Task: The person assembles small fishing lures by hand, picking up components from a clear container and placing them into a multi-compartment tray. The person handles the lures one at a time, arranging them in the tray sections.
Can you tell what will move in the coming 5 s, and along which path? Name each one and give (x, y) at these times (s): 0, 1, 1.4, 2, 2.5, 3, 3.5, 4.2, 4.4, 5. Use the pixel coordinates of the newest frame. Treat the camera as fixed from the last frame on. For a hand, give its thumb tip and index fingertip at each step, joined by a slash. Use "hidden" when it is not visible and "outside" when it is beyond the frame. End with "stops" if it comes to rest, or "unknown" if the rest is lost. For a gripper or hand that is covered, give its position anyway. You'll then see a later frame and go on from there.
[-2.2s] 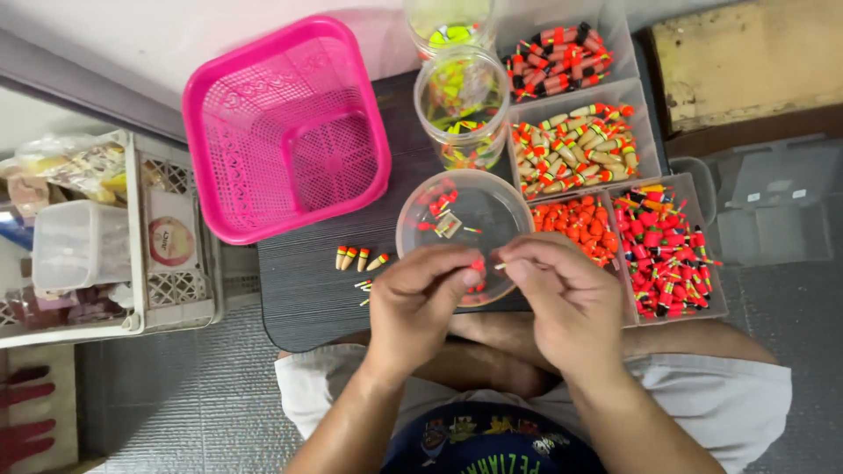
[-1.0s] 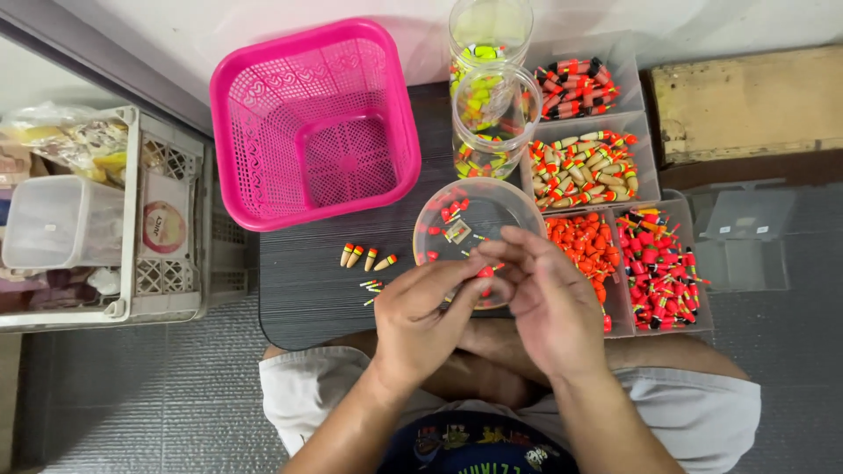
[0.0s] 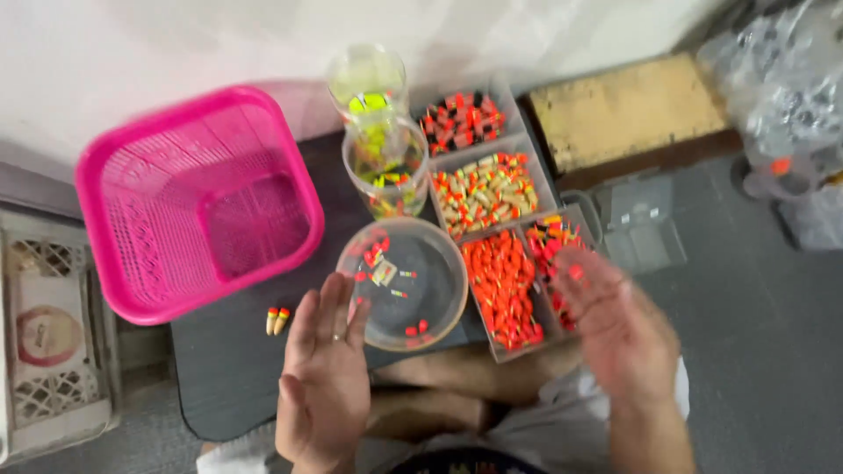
tan wooden float with orange cap: hidden hidden hidden (454, 299) (343, 346) (274, 351) stops
thin float stem: hidden hidden hidden hidden (467, 294) (475, 350) (477, 345) (494, 337) (494, 319) (385, 321)
left hand: (285, 380)/(312, 297) (385, 339)/(399, 320) (390, 334)/(402, 321) (452, 305)/(445, 305) (333, 357)/(332, 331) (276, 359)/(252, 343) (379, 278)/(385, 274) (385, 266)/(389, 257) (383, 291)/(385, 280) (371, 329)/(375, 312)
right hand: (623, 284)/(591, 260) (542, 163)/(534, 156) (558, 163)/(539, 166) (454, 289)/(453, 293) (477, 286)/(465, 295) (485, 343)/(478, 345) (486, 343)/(480, 340) (505, 336)/(496, 334) (506, 313)/(492, 313) (395, 313)/(388, 314)

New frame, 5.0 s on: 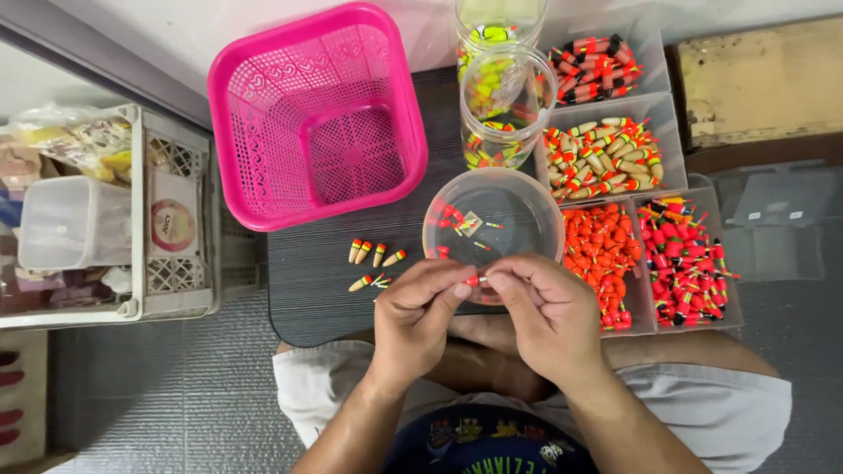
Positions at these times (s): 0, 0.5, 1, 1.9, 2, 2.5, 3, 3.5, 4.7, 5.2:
left hand: (466, 284)/(472, 268) (470, 292)/(479, 284) (465, 275)/(468, 268) (431, 305)/(443, 294) (436, 300)/(447, 291) (455, 315)/(467, 308) (456, 310)/(468, 307) (461, 321)/(470, 316) (541, 324)/(538, 285) (506, 348)/(509, 328)
right hand: (493, 274)/(486, 272) (491, 282)/(485, 288) (506, 262)/(484, 255) (722, 280)/(722, 251) (704, 281)/(713, 249) (675, 138)/(663, 141) (679, 143)/(675, 158) (652, 137)/(639, 145) (669, 128)/(662, 95) (678, 127)/(651, 98)

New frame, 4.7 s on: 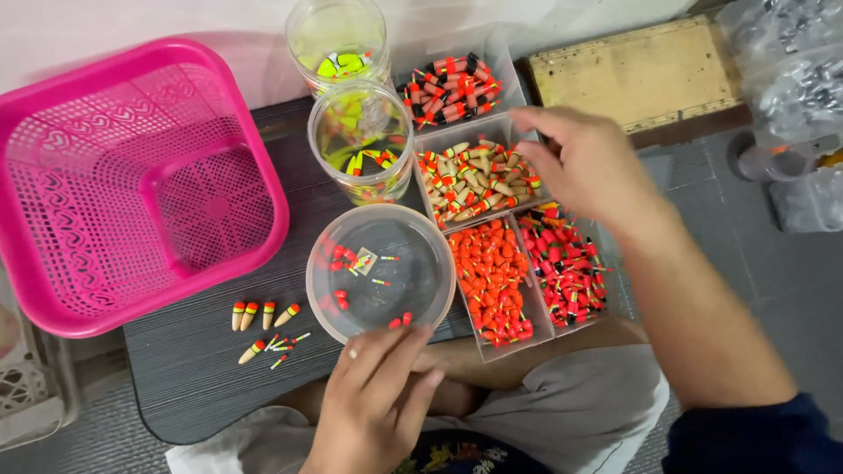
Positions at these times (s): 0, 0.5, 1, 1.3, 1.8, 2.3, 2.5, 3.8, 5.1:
tan wooden float with orange cap: hidden hidden hidden hidden (514, 154) (478, 268) (451, 306) (204, 336) (109, 327)
thin float stem: hidden hidden hidden hidden hidden hidden (463, 301) (516, 332) (413, 345)
left hand: (435, 370)/(424, 331) (408, 398)/(407, 376) (416, 400)/(420, 384) (414, 406)/(418, 386) (408, 400)/(415, 379) (483, 317)/(454, 264) (454, 322)/(445, 315) (165, 362)/(151, 333) (362, 347)/(362, 322)
right hand: (523, 145)/(512, 114) (533, 142)/(505, 117) (533, 170)/(526, 180) (505, 184)/(522, 179) (525, 168)/(523, 167) (494, 249)/(485, 258) (479, 294)/(458, 292) (529, 334)/(525, 325) (425, 343)/(419, 337)

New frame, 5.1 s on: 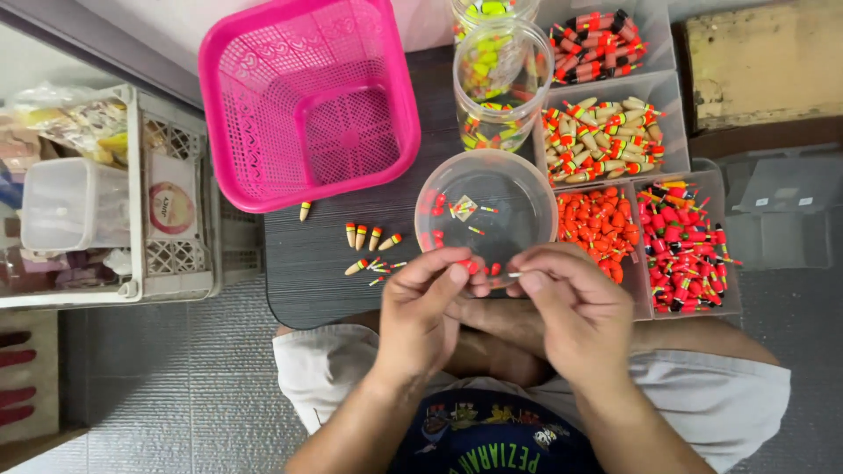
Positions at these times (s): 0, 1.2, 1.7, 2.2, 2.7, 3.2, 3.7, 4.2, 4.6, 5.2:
tan wooden float with orange cap: (304, 209) (304, 209) (304, 209) (304, 209) (318, 220) (328, 228) (336, 233) (317, 234) stops
small red float body: (470, 267) (487, 280) (514, 270) hidden hidden hidden hidden hidden hidden hidden
thin float stem: (514, 274) (493, 277) (530, 270) hidden hidden hidden hidden hidden hidden hidden
left hand: (463, 271)/(466, 250) (485, 286)/(485, 281) (519, 283)/(524, 279) (332, 263)/(313, 243) (291, 223)/(290, 217) (342, 233)/(339, 226) (325, 244)/(319, 226) (338, 260)/(327, 248) (355, 269)/(349, 259) (366, 278)/(363, 268)
right hand: (526, 274)/(521, 269) (503, 278)/(497, 279) (547, 246)/(496, 228) (587, 277)/(579, 242) (726, 267)/(732, 225) (736, 272)/(734, 232) (769, 230)/(777, 203) (667, 119)/(659, 136) (661, 126)/(654, 146) (627, 140)/(636, 124)

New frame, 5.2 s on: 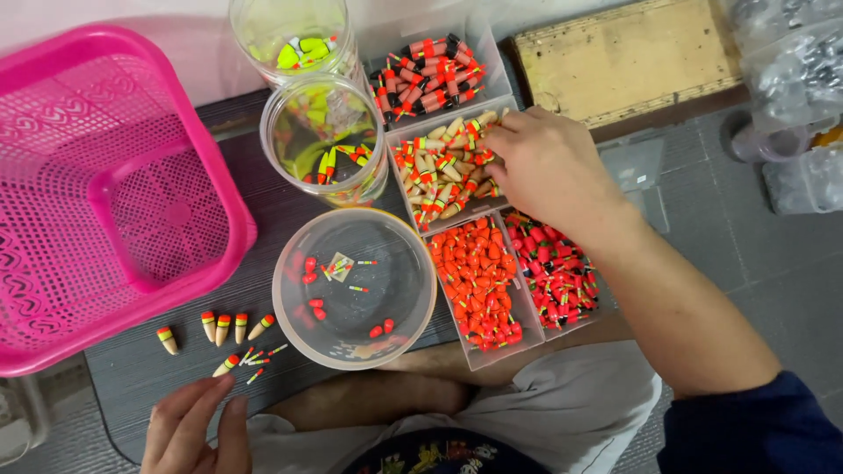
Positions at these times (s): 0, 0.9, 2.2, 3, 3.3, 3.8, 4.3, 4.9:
tan wooden float with orange cap: hidden (475, 171) (259, 372) (233, 364) (225, 362) stops
small red float body: hidden hidden hidden hidden hidden hidden (383, 342) (384, 384)
thin float stem: hidden hidden (474, 286) (464, 351) (489, 360) (488, 353) (431, 353) (418, 377)
left hand: (238, 389)/(230, 380) (242, 395)/(235, 386) (246, 406)/(250, 394) (274, 367)/(288, 345) (337, 272)/(352, 274) (326, 274)/(347, 264) (384, 348)/(355, 317) (386, 393)/(389, 369)
right hand: (490, 169)/(495, 153) (485, 143)/(482, 156) (488, 287)/(483, 273) (475, 351)/(472, 338) (499, 360)/(495, 354) (502, 352)/(494, 348) (448, 350)/(439, 343) (432, 380)/(425, 372)

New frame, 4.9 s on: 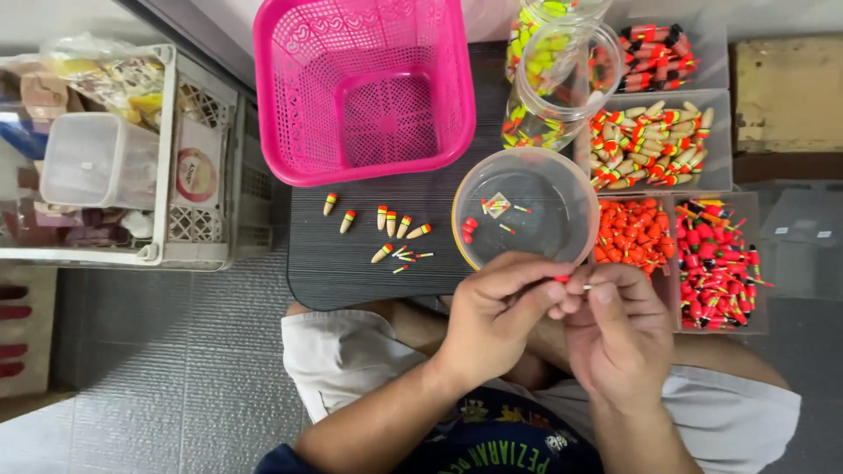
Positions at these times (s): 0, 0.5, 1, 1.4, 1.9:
small red float body: (561, 279) (531, 279) (534, 278) (531, 275) (514, 271)
thin float stem: (587, 287) (545, 275) (542, 278) (534, 274) (524, 269)
left hand: (560, 287)/(570, 268) (533, 289)/(530, 276) (533, 288)/(533, 276) (528, 278)/(529, 274) (505, 278)/(509, 272)
right hand: (601, 292)/(594, 286) (560, 272)/(553, 268) (555, 274)/(546, 277) (543, 266)/(537, 269) (566, 257)/(542, 242)

